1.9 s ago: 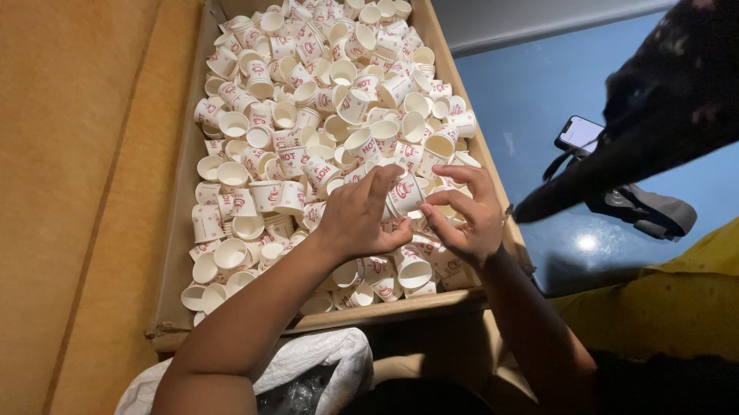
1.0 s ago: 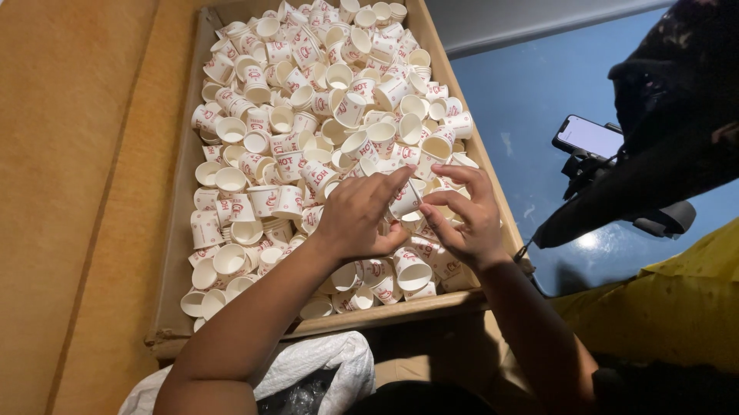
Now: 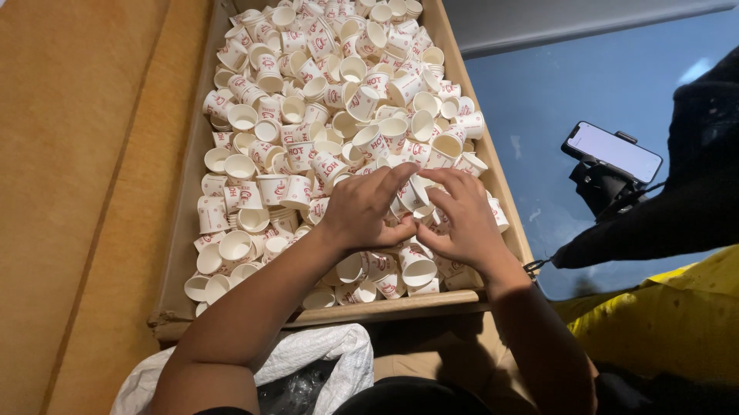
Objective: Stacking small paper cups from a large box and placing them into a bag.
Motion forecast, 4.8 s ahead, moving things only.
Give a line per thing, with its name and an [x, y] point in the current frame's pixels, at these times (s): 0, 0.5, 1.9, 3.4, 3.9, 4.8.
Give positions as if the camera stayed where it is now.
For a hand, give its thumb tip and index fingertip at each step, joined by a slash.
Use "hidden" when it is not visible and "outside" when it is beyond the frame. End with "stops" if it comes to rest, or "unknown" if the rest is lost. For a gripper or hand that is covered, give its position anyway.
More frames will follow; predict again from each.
left hand: [409, 218]/[415, 165] [409, 217]/[414, 163] [413, 230]/[425, 168] [418, 231]/[420, 161] [427, 219]/[404, 151] [421, 235]/[418, 172]
right hand: [418, 225]/[427, 198] [427, 213]/[434, 201] [428, 214]/[450, 169] [453, 189]/[460, 180] [410, 241]/[418, 199] [396, 221]/[414, 190]

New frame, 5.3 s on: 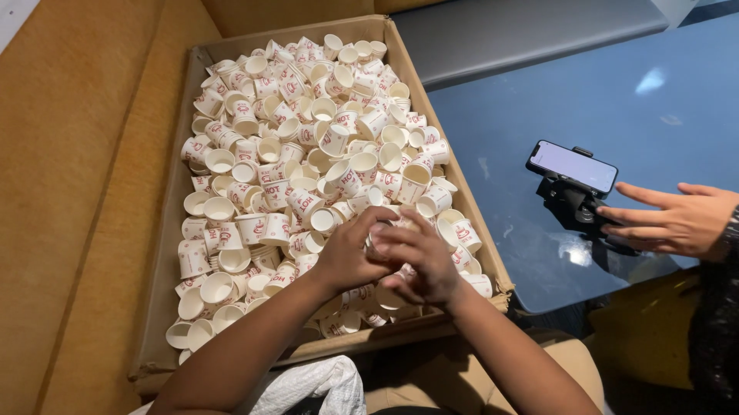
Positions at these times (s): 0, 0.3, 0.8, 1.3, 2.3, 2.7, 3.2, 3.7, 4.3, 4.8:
stack of nested paper cups: [379, 236] [371, 235] [369, 232] [371, 236] [365, 237] [375, 242] [374, 238] [352, 257] [315, 218] [339, 247]
white paper cup with red print: hidden hidden hidden hidden [433, 212] [412, 223] hidden hidden hidden hidden
left hand: [399, 264]/[394, 218] [393, 241]/[373, 228] [404, 253]/[379, 191] [395, 246]/[378, 227] [392, 250]/[374, 226] [405, 263]/[389, 211] [395, 259]/[384, 220] [379, 290]/[373, 220] [342, 227]/[322, 200] [364, 268]/[354, 219]
right hand: [380, 282]/[384, 249] [399, 257]/[403, 232] [432, 211]/[440, 207] [426, 269]/[414, 251] [427, 216]/[442, 195] [400, 232]/[418, 205] [390, 263]/[402, 237] [413, 235]/[408, 225] [349, 331]/[330, 297] [388, 297]/[392, 282]

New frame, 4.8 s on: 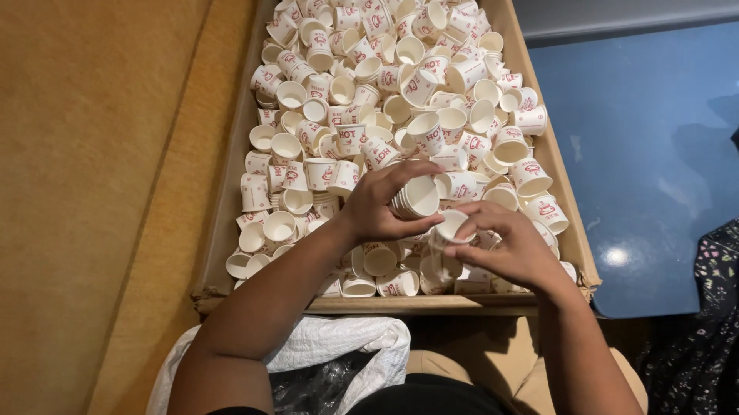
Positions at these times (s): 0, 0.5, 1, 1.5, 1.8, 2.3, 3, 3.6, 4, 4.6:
stack of nested paper cups: [415, 197] [429, 223] [418, 200] [430, 210] [431, 203] [435, 206] [438, 221] [441, 215] [439, 185] [440, 204]
white paper cup with red print: hidden hidden [489, 216] [454, 204] hidden hidden hidden hidden hidden hidden
left hand: [437, 223]/[437, 169] [446, 249]/[463, 188] [438, 227]/[435, 177] [449, 237]/[450, 168] [450, 230]/[443, 184] [453, 232]/[454, 182] [454, 249]/[471, 191] [461, 246]/[477, 173] [457, 213]/[455, 156] [455, 227]/[475, 162]
right hand: [454, 257]/[460, 242] [432, 238]/[441, 224] [467, 230]/[485, 188] [442, 220]/[456, 164] [503, 189]/[516, 166] [510, 198]/[521, 190] [450, 241]/[455, 220] [460, 222]/[462, 195] [456, 208]/[465, 184] [474, 229]/[456, 216]

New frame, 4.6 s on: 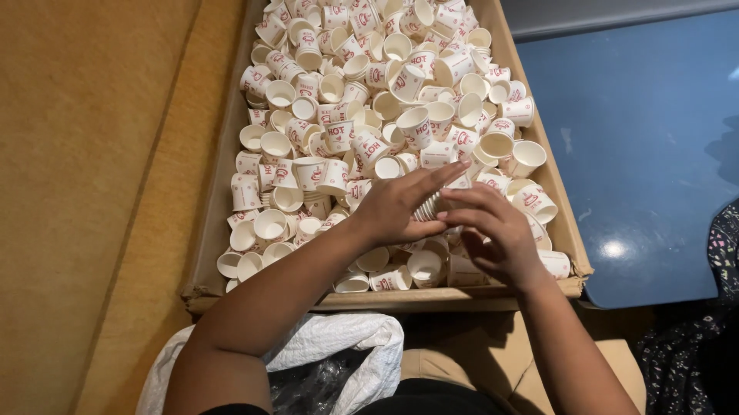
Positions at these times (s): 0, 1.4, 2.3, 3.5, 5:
stack of nested paper cups: [430, 204] [439, 194] [442, 199] [439, 226] [442, 206]
left hand: [445, 227]/[462, 162] [449, 223]/[457, 163] [449, 226]/[462, 169] [449, 256]/[480, 197] [453, 234]/[463, 172]
right hand: [464, 228]/[445, 215] [519, 176]/[533, 152] [502, 170]/[510, 143] [455, 237]/[456, 240] [496, 145]/[501, 128]

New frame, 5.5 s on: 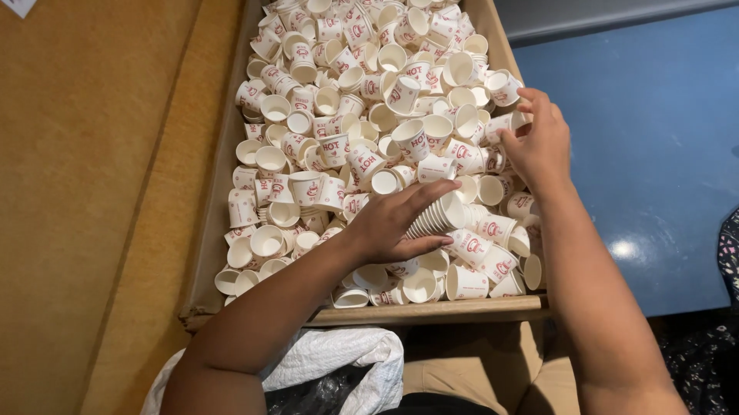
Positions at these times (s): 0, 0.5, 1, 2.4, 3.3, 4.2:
stack of nested paper cups: [435, 217] [428, 219] [431, 228] [444, 228] [450, 230] [441, 210]
white paper cup with red print: [503, 127] [462, 200] hidden hidden hidden hidden
left hand: [448, 245]/[456, 183] [444, 247]/[440, 186] [449, 257]/[456, 194] [452, 257]/[461, 187] [452, 260]/[473, 189] [448, 240]/[456, 170]
right hand: [501, 131]/[524, 90] [459, 219]/[446, 215] [438, 218]/[445, 182] [487, 238]/[485, 215] [474, 240]/[487, 235] [539, 152]/[540, 134]

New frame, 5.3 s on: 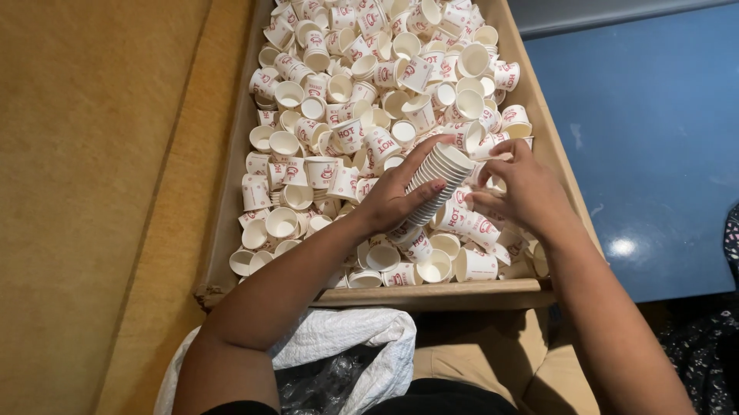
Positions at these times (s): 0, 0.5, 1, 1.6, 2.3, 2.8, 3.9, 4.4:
stack of nested paper cups: [434, 182] [442, 186] [447, 196] [442, 185] [443, 192] [435, 172] [442, 181] [450, 183]
white paper cup with red print: [490, 179] [503, 158] [485, 176] hidden hidden hidden hidden hidden
white paper cup with red print: hidden hidden hidden hidden hidden hidden [528, 140] [474, 164]
left hand: [442, 183]/[448, 137] [452, 199]/[458, 143] [459, 218]/[466, 151] [447, 190]/[452, 135] [451, 220]/[462, 153] [434, 176]/[438, 120] [449, 195]/[454, 134] [450, 196]/[460, 139]
right hand: [473, 201]/[483, 176] [506, 178]/[504, 138] [495, 185]/[485, 172] [473, 148]/[485, 112] [475, 200]/[475, 165] [451, 234]/[444, 203] [524, 164]/[520, 153] [461, 212]/[470, 151]

